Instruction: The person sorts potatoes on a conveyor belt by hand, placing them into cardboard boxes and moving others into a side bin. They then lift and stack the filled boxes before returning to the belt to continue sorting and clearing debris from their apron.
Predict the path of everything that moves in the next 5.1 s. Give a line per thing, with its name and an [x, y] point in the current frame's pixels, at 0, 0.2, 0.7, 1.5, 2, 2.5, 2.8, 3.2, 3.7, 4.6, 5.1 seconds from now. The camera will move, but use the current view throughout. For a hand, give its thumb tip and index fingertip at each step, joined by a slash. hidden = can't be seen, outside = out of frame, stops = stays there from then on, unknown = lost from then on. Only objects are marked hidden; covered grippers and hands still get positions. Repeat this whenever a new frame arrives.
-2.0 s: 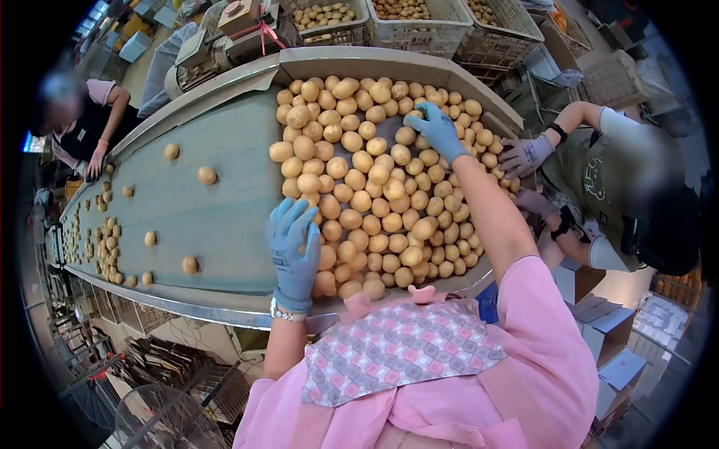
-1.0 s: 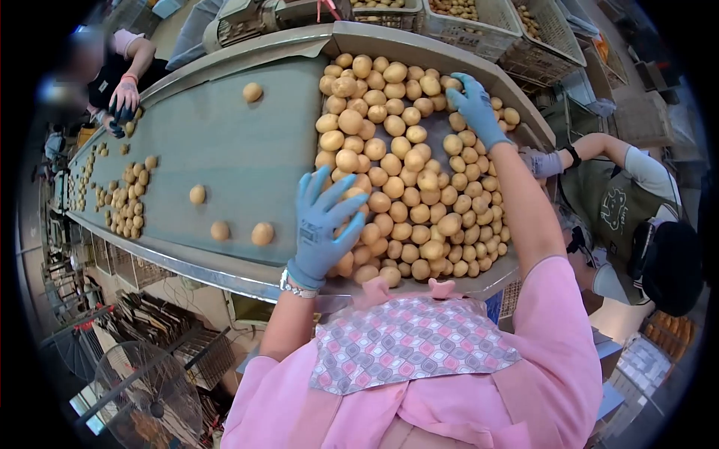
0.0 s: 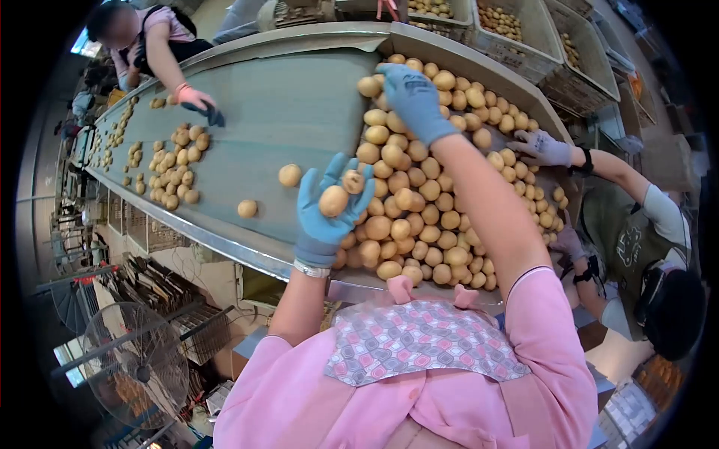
tan oval potato: [334, 201] [324, 196] [317, 202] [243, 227] [202, 243] hidden hidden hidden hidden hidden hidden
blemished potato: [353, 181] [343, 176] [320, 172] [320, 177] [219, 251] hidden hidden hidden hidden hidden hidden
round tan potato: hidden hidden hidden hidden [343, 197] [417, 209] [397, 201] [406, 219] [425, 204] hidden hidden
left hand: [308, 172]/[341, 154] [303, 171]/[333, 150] [305, 183]/[318, 149] [299, 177]/[310, 157] [191, 237]/[193, 226] [247, 291]/[252, 289] [200, 273]/[190, 275] [370, 244]/[364, 222] [329, 187]/[322, 164] [346, 213]/[350, 185] [377, 227]/[391, 204]
right hand: [386, 81]/[379, 71] [393, 79]/[384, 70] [402, 80]/[397, 78] [318, 214]/[305, 206] [333, 188]/[323, 178] [420, 197]/[404, 189] [390, 222]/[393, 180] [390, 238]/[399, 196] [440, 189]/[416, 189] [436, 237]/[433, 212] [433, 106]/[429, 99]

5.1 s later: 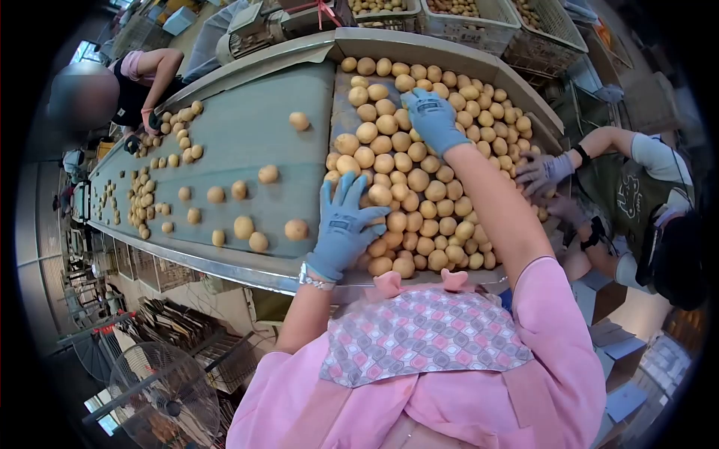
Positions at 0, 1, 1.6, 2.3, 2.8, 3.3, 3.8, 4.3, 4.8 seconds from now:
yellow oval potato: hidden [274, 200] [284, 187] [188, 255] hidden hidden hidden hidden hidden
small tan potato: hidden hidden hidden hidden hidden hidden hidden [382, 191] [393, 181]
left hand: [379, 226]/[387, 203] [264, 198]/[264, 179] [276, 194]/[275, 171] [187, 256]/[173, 249] [228, 299]/[229, 299] [325, 247]/[340, 221] [296, 215]/[297, 192] [274, 216]/[270, 191] [280, 241]/[281, 216]
right hand: [412, 105]/[407, 99] [391, 114]/[394, 92] [386, 190]/[367, 174] [412, 215]/[402, 199] [412, 216]/[403, 201] [417, 231]/[413, 202] [398, 197]/[383, 189] [368, 211]/[384, 183] [409, 131]/[394, 130]

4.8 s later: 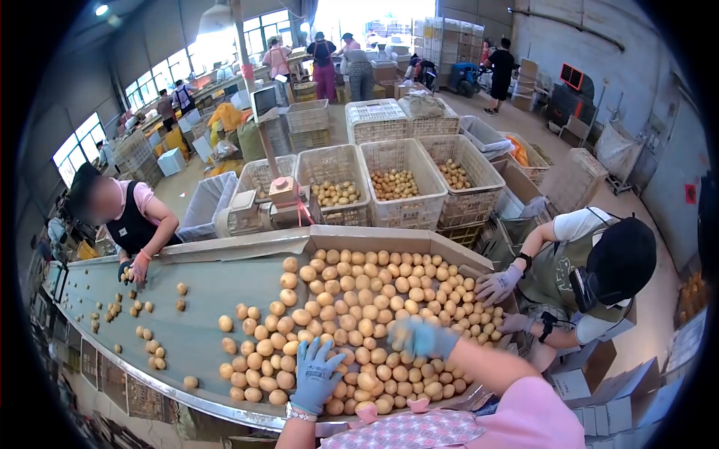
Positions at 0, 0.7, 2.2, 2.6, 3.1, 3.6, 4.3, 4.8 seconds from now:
left hand: [341, 373]/[345, 357] [256, 320]/[250, 302] [300, 344]/[299, 331] [300, 346]/[299, 333] [297, 356]/[296, 335] [308, 358]/[315, 341] [308, 348]/[298, 321] [309, 348]/[292, 319]
right hand: [406, 307]/[397, 307] [371, 344]/[370, 318] [397, 319]/[392, 314] [420, 234]/[407, 230] [409, 285]/[408, 274] [393, 309]/[398, 300] [390, 292]/[389, 283] [380, 305]/[377, 290]

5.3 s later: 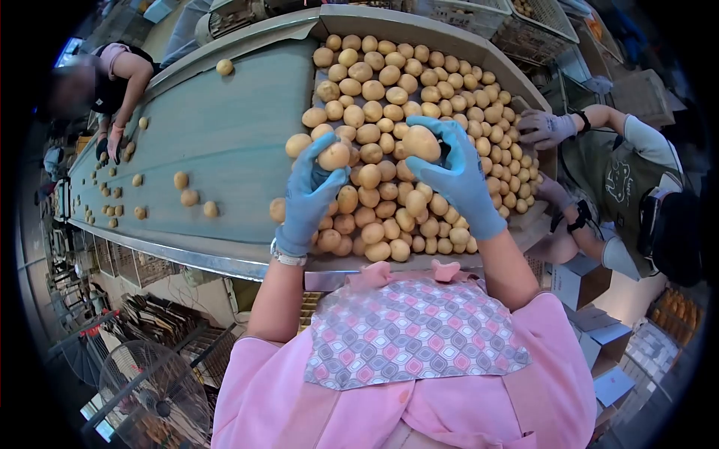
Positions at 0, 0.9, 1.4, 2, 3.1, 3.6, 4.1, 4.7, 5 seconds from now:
pale round potato: [334, 155] [278, 156] [309, 157] [260, 153] hidden hidden hidden hidden hidden
large oval potato: [421, 144] [408, 163] [405, 172] [360, 190] [410, 199] hidden hidden hidden hidden
left hand: [341, 172]/[330, 136] [296, 158]/[272, 138] [324, 166]/[301, 134] [279, 158]/[248, 141] [361, 208]/[369, 199] [264, 158]/[250, 136] [276, 152]/[272, 131] [309, 158]/[314, 139] [359, 212]/[367, 192]
right hand: [408, 163]/[411, 122] [390, 188]/[393, 138] [392, 193]/[398, 161] [362, 164]/[344, 175] [408, 183]/[395, 196] [348, 208]/[332, 187] [346, 105]/[343, 104] [460, 54]/[460, 45] [439, 69]/[444, 61]

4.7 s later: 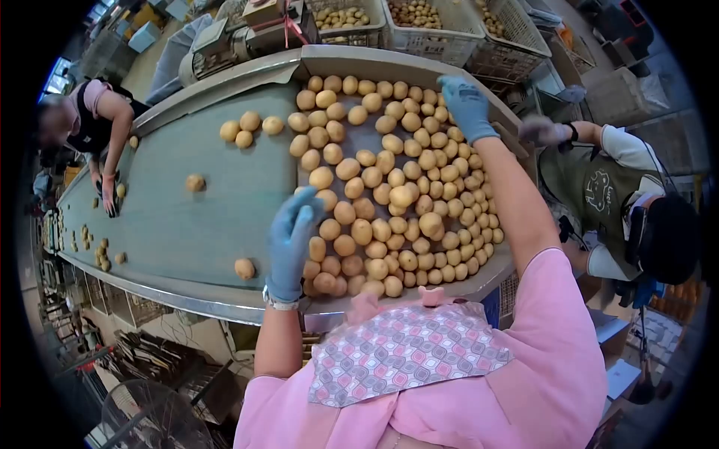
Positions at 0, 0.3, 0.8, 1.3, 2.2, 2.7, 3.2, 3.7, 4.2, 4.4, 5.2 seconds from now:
left hand: [309, 211]/[312, 191] [357, 256]/[363, 237] [351, 246]/[365, 228] [275, 213]/[265, 184] [292, 203]/[283, 181] [299, 207]/[296, 186] [347, 252]/[365, 229] [306, 208]/[297, 179] [342, 262]/[345, 207] [291, 211]/[286, 178] [306, 225]/[326, 208]
right hand: [441, 93]/[441, 84] [421, 107]/[425, 99] [440, 137]/[433, 128] [370, 257]/[360, 234] [444, 187]/[434, 171] [442, 187]/[441, 174] [411, 76]/[407, 84] [427, 179]/[421, 165] [390, 198]/[382, 189] [434, 194]/[427, 178] [458, 197]/[456, 178]

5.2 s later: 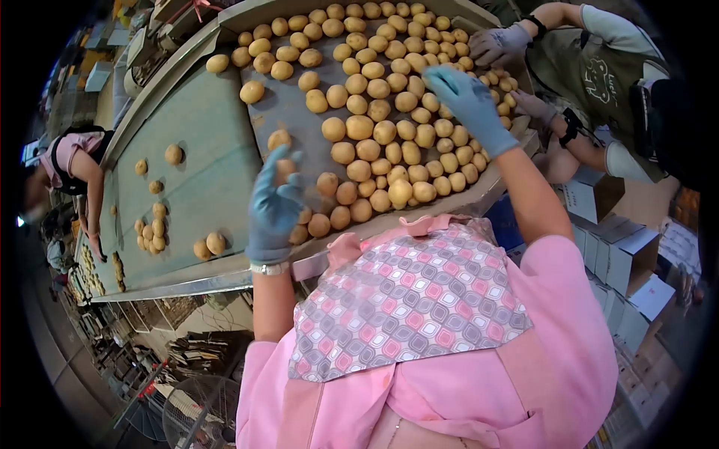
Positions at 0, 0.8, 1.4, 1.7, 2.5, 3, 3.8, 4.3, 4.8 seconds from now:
brownish potato: [284, 171] [261, 173] [251, 167] [249, 167] [212, 177] [209, 185] hidden hidden hidden
brownish spotted potato: [280, 141] [280, 141] [280, 141] [280, 141] [265, 159] [256, 170] hidden hidden hidden
left hand: [266, 170]/[283, 147] [270, 171]/[263, 151] [225, 178]/[243, 145] [251, 180]/[230, 145] [207, 184]/[208, 161] [192, 194]/[208, 161] [252, 311]/[254, 301] [198, 235]/[173, 224] [226, 155]/[222, 122]
right hand: [430, 97]/[421, 78] [426, 38]/[408, 33] [380, 191]/[379, 190] [375, 184]/[372, 183] [293, 152]/[282, 124] [312, 202]/[286, 174] [354, 203]/[333, 186] [334, 230]/[305, 217] [378, 184]/[360, 159]

